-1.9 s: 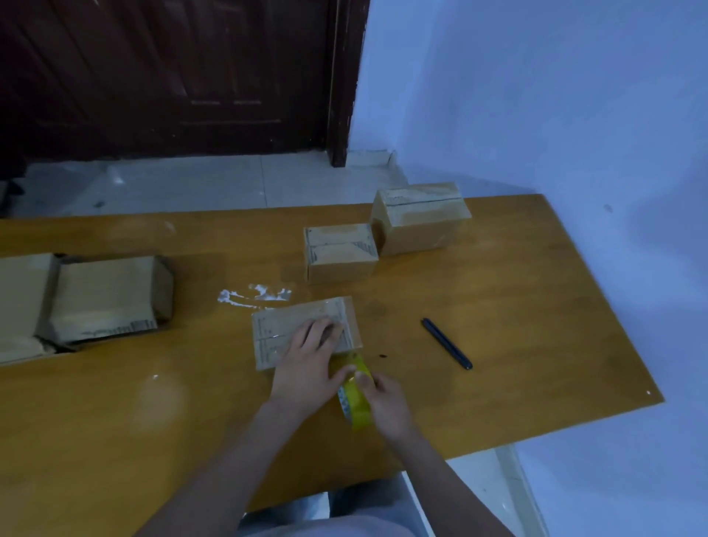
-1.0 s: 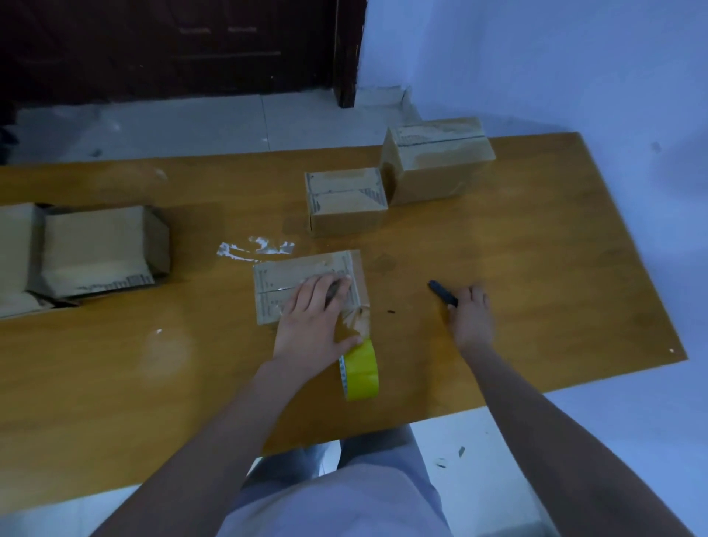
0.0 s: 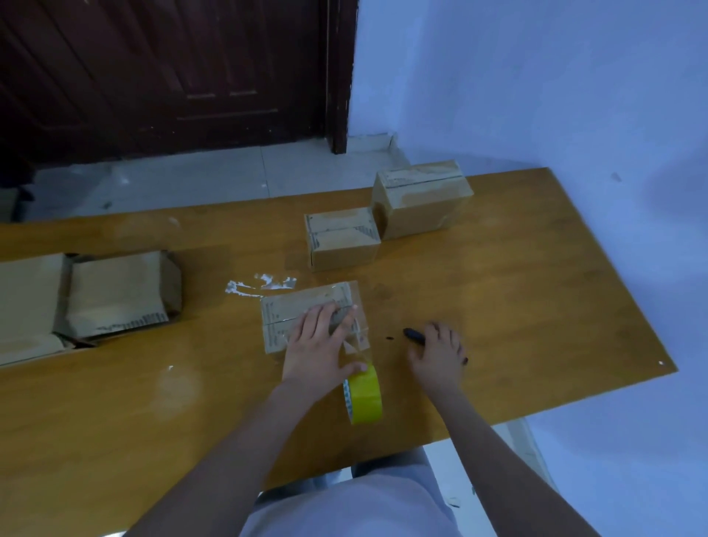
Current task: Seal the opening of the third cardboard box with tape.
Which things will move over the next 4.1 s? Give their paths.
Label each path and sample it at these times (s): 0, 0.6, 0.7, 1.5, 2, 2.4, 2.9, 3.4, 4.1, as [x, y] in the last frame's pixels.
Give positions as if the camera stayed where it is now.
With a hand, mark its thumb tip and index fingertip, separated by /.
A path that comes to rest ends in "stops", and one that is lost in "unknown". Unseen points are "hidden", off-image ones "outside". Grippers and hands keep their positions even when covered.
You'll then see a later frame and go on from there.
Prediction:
yellow tape roll: [363, 394] [362, 397] [363, 401] [396, 372] [389, 374] [389, 368] [383, 368] [384, 371] [388, 361]
left hand: [369, 359]/[354, 299] [360, 343]/[352, 313] [348, 351]/[347, 316] [356, 289]/[339, 276] [363, 283]/[354, 288] [364, 280]/[362, 285] [357, 338]/[356, 324] [365, 312]/[374, 292] [255, 275]/[275, 299]
right hand: [411, 345]/[417, 333] [358, 364]/[353, 362] [360, 371]/[356, 369] [403, 352]/[400, 349] [392, 353]/[389, 349] [394, 345]/[388, 342] [386, 345]/[380, 341] [385, 346]/[379, 344] [365, 335]/[366, 340]

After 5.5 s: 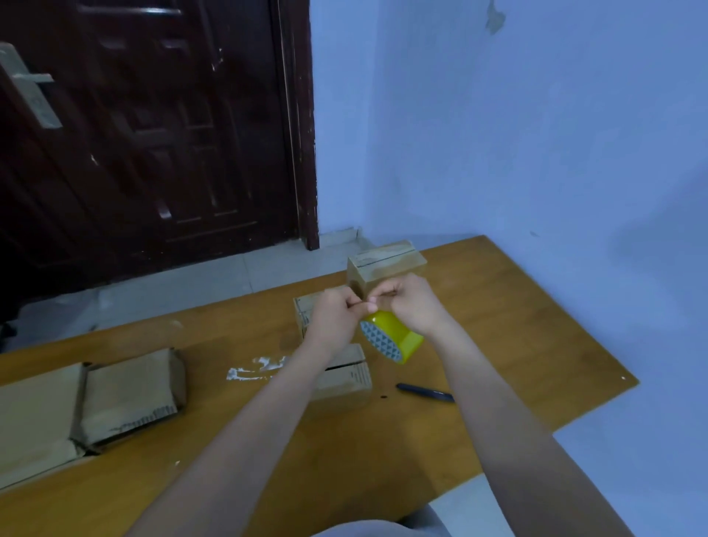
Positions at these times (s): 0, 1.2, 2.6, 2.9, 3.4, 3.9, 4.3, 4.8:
small cardboard box: [334, 373] [334, 373] [334, 373] [334, 373] [328, 380] [322, 375] [316, 372] [315, 373]
yellow tape roll: [392, 335] [386, 337] [374, 368] [374, 369] [378, 377] [371, 416] [375, 430] [385, 435]
left hand: [373, 304]/[359, 315] [278, 339]/[281, 348] [277, 376]/[279, 384] [278, 383]/[280, 394] [288, 385]/[290, 398] [313, 371]/[306, 360] [345, 385]/[326, 373] [365, 423]/[348, 400]
right hand: [370, 299]/[364, 299] [391, 345]/[384, 319] [381, 375]/[371, 357] [381, 376]/[369, 354] [381, 375]/[373, 363] [361, 414]/[365, 382] [360, 412]/[371, 401] [382, 396]/[381, 403]

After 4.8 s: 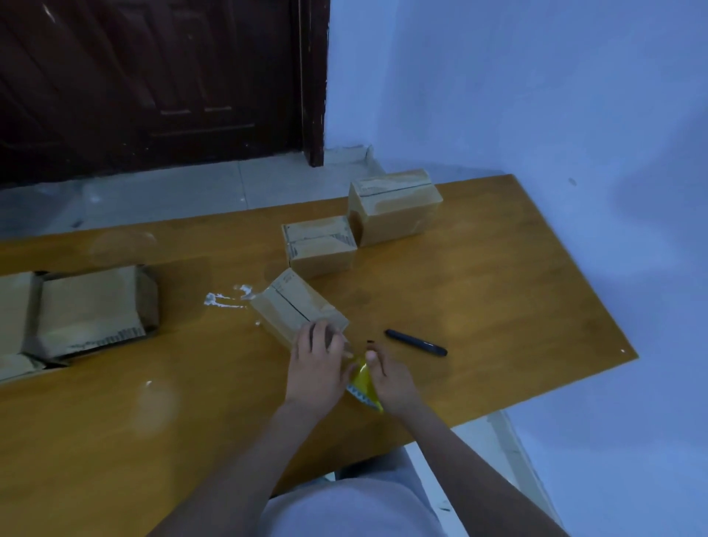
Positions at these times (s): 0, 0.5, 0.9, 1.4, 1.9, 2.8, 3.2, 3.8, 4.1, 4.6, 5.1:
small cardboard box: [299, 312] [299, 312] [299, 312] [299, 312] [299, 312] [301, 312] [301, 352] [307, 352] stops
yellow tape roll: [365, 386] [371, 385] [371, 385] [370, 387] [369, 385] [378, 386] [394, 360] [386, 299] [392, 283] [373, 394] [366, 397]
black utility knife: [416, 342] [406, 338] [392, 352] [365, 355] [400, 340] [408, 351] stops
left hand: [347, 369]/[331, 344] [360, 361]/[327, 324] [359, 364]/[326, 324] [360, 367]/[326, 327] [362, 368]/[325, 327] [325, 372]/[324, 338] [364, 336]/[342, 321] [356, 262]/[359, 280] [360, 263]/[369, 272] [334, 285]/[321, 305] [334, 290]/[327, 310]
right hand: [368, 350]/[366, 350] [404, 349]/[409, 345] [393, 360]/[392, 354] [367, 354]/[363, 344] [401, 341]/[408, 334] [371, 365]/[369, 369] [391, 340]/[391, 342] [392, 276]/[396, 262] [404, 284]/[395, 281] [358, 368]/[375, 391] [352, 373]/[369, 393]

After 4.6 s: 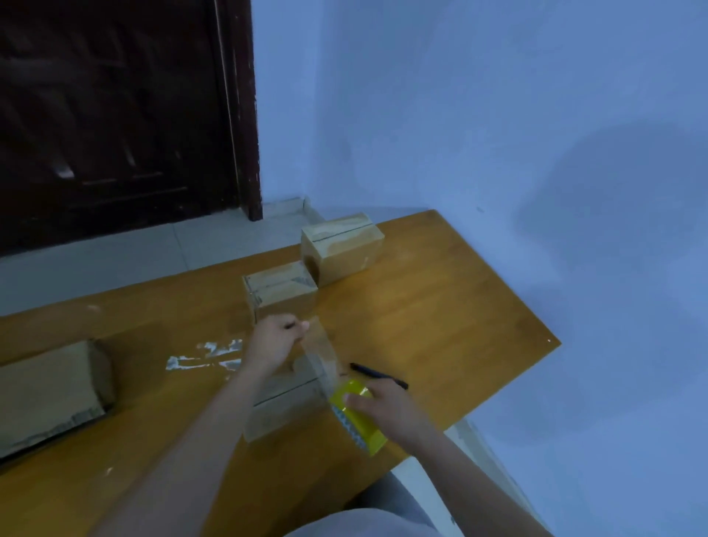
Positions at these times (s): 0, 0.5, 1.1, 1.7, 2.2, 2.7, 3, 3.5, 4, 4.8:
yellow tape roll: [360, 416] [352, 423] [351, 425] [351, 426] [352, 424] [355, 425] [349, 446] stops
left hand: [305, 324]/[296, 344] [305, 329]/[300, 349] [307, 330]/[302, 349] [308, 338]/[304, 355] [292, 355]/[295, 363] [325, 388]/[313, 375] [347, 397]/[314, 362] [345, 410]/[309, 376] stops
right hand: [342, 394]/[362, 411] [336, 402]/[355, 417] [339, 405]/[344, 419] [338, 408]/[340, 422] [337, 411]/[353, 427] [341, 408]/[339, 421] [336, 420]/[336, 429] [353, 366]/[351, 373] [334, 365]/[330, 372] [329, 373]/[329, 379]

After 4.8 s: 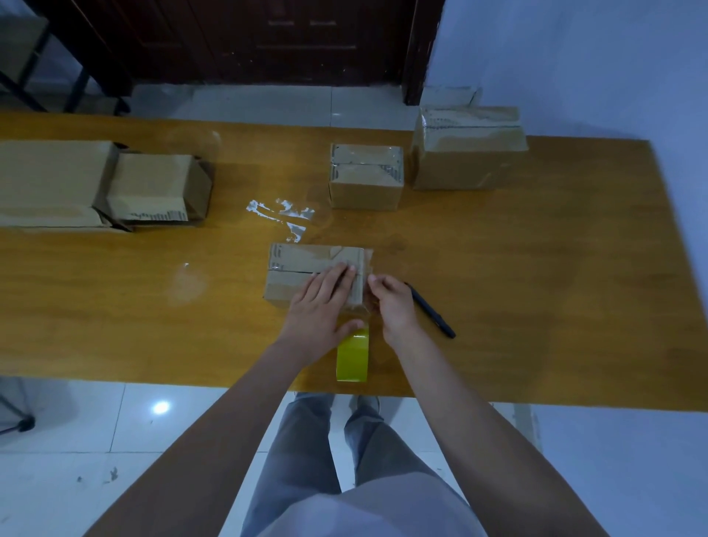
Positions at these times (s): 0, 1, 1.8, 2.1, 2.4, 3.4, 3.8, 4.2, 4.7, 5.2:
yellow tape roll: [353, 354] [353, 352] [351, 353] [351, 354] [350, 356] [353, 355] [353, 354] [348, 354] [346, 357] [377, 357]
black utility knife: [429, 310] [429, 310] [427, 289] [408, 323] [400, 326] [434, 330] [467, 328] stops
left hand: [362, 318]/[348, 268] [363, 319]/[348, 270] [366, 329]/[347, 259] [368, 326]/[347, 258] [365, 333]/[350, 260] [369, 332]/[351, 260] [370, 332]/[351, 262] [365, 323]/[350, 262] [354, 311]/[346, 277] [345, 303]/[347, 268]
right hand: [369, 278]/[364, 283] [361, 275]/[358, 287] [420, 288]/[423, 289] [400, 320]/[395, 326] [395, 326]/[387, 330] [429, 324]/[433, 340] [374, 326]/[369, 317] [360, 336]/[354, 324] [351, 333]/[352, 329] [383, 343]/[384, 339]

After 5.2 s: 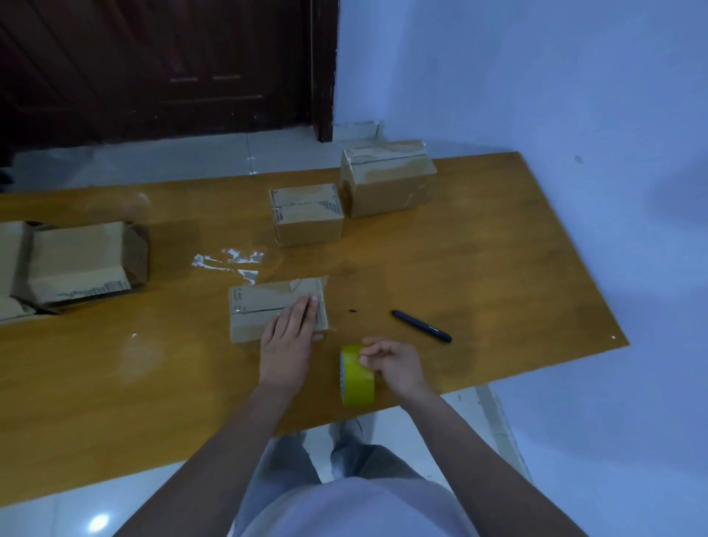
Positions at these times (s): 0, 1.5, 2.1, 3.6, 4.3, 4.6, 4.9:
small cardboard box: [278, 311] [278, 311] [276, 309] [273, 303] [276, 297] [263, 301] [267, 311]
yellow tape roll: [357, 375] [383, 361] [383, 362] [340, 353] [311, 363] [333, 380] [354, 357]
left hand: [316, 334]/[310, 300] [322, 320]/[324, 302] [321, 276]/[326, 283] [232, 299]/[238, 288] [226, 279]/[241, 276] [244, 257]/[260, 259] [285, 270]/[297, 272]
right hand: [359, 362]/[360, 357] [380, 348]/[381, 343] [383, 349]/[384, 344] [325, 336]/[319, 335] [309, 350]/[303, 345] [334, 371]/[331, 368] [354, 349]/[354, 349]

